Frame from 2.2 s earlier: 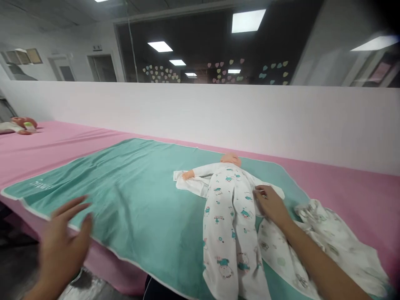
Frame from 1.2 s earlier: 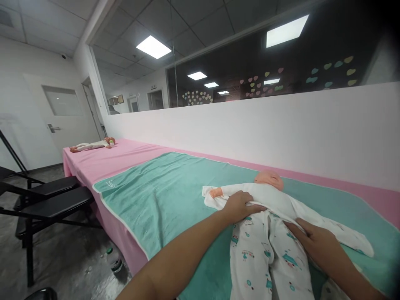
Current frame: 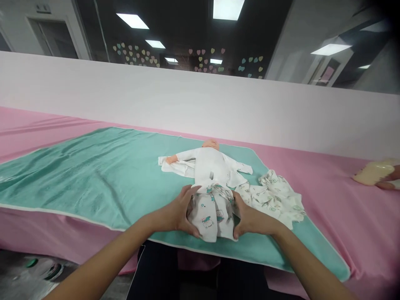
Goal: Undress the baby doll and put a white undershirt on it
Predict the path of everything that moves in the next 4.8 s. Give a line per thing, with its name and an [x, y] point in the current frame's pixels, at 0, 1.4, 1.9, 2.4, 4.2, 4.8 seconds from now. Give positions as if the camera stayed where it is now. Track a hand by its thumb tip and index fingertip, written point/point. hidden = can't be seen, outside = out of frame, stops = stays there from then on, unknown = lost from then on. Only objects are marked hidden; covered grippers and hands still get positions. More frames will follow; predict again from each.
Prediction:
baby doll with white cloth body: [211, 163] [211, 163] [211, 163] [213, 162] [190, 154] [198, 156]
white baby pants with teal print: [212, 212] outside [173, 213] [175, 205] stops
plain white baby shirt: [185, 169] [185, 169] [185, 169] [235, 172] [225, 169] [224, 169]
right hand: [232, 236]/[227, 189] outside [212, 165]/[209, 168] [247, 164]/[252, 168] [264, 164]/[258, 165] [227, 151]/[225, 150]

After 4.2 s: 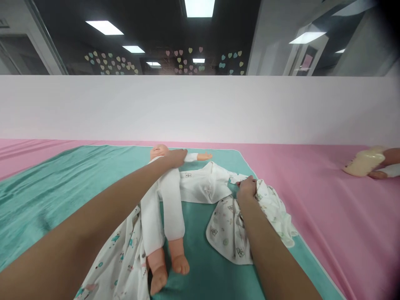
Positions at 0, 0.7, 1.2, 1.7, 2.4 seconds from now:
baby doll with white cloth body: [162, 172] [167, 178] [171, 176] [100, 161] [93, 166]
plain white baby shirt: [205, 183] [198, 190] stops
left hand: [183, 163]/[185, 159] [167, 184]/[165, 172] [150, 179]/[153, 175] [72, 163]/[87, 158] [75, 174]/[80, 171]
right hand: [247, 173]/[240, 175] [200, 167]/[200, 164] [167, 154]/[168, 162] unknown

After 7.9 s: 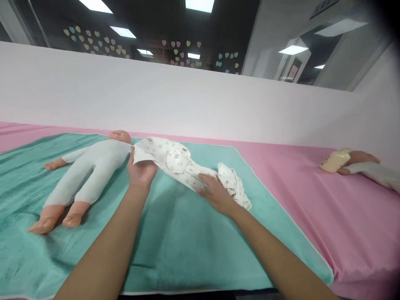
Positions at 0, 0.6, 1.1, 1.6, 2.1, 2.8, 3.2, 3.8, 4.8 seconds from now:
white undershirt with pale print: [174, 160] [166, 172] [158, 184] [176, 189] hidden hidden hidden [180, 212] [181, 183]
white baby pants with pale print: [234, 184] [249, 190] [258, 194] stops

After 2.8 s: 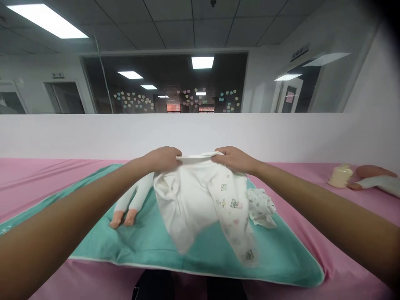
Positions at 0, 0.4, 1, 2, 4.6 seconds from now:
baby doll with white cloth body: [141, 182] [141, 182] [141, 182] [141, 182] [174, 171]
white undershirt with pale print: [199, 196] [201, 175] [196, 198] [196, 197] [181, 192]
left hand: [182, 165]/[181, 162] [185, 152]/[188, 153] [174, 174]/[168, 178] [192, 200]/[193, 194] [167, 176]/[168, 169]
right hand: [215, 159]/[220, 164] [214, 161]/[211, 158] [229, 180]/[232, 182] [208, 210]/[205, 200] [184, 157]/[182, 163]

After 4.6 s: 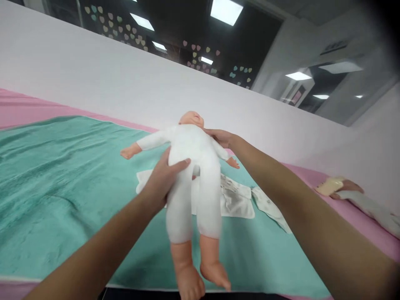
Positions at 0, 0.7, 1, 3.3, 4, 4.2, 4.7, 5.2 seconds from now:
baby doll with white cloth body: [193, 150] [217, 185] [216, 189] [208, 180] [203, 183] [203, 183] [204, 181] [207, 182]
white undershirt with pale print: [227, 198] [227, 198] [191, 193] [232, 182] [209, 187] [201, 184] [231, 187] [231, 187]
left hand: [191, 159]/[185, 145] [198, 182]/[196, 177] [173, 169]/[170, 169] [214, 152]/[210, 160] [164, 186]/[168, 173] [150, 173]/[158, 168] [201, 184]/[199, 173] [212, 200]/[219, 189]
right hand: [204, 131]/[197, 139] [228, 166]/[224, 165] [192, 177]/[190, 168] [227, 185]/[219, 168] [220, 186]/[219, 175] [220, 186]/[220, 175] [236, 193]/[235, 185] [243, 184]/[251, 174]

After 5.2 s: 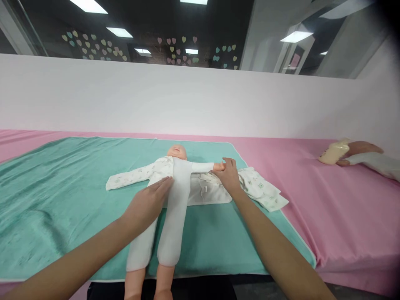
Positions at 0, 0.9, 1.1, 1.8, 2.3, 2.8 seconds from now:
white undershirt with pale print: [161, 172] [205, 186] [206, 182] [199, 178] [165, 177] [159, 180]
left hand: [164, 191]/[176, 179] [200, 163]/[203, 162] [199, 165]/[203, 164] [205, 176]/[202, 165] [158, 157]/[166, 158] [164, 153]/[163, 154]
right hand: [214, 170]/[223, 158] [211, 167]/[215, 174] [224, 157]/[222, 164] [213, 158]/[209, 159] [159, 184]/[153, 176] [162, 222]/[159, 195]

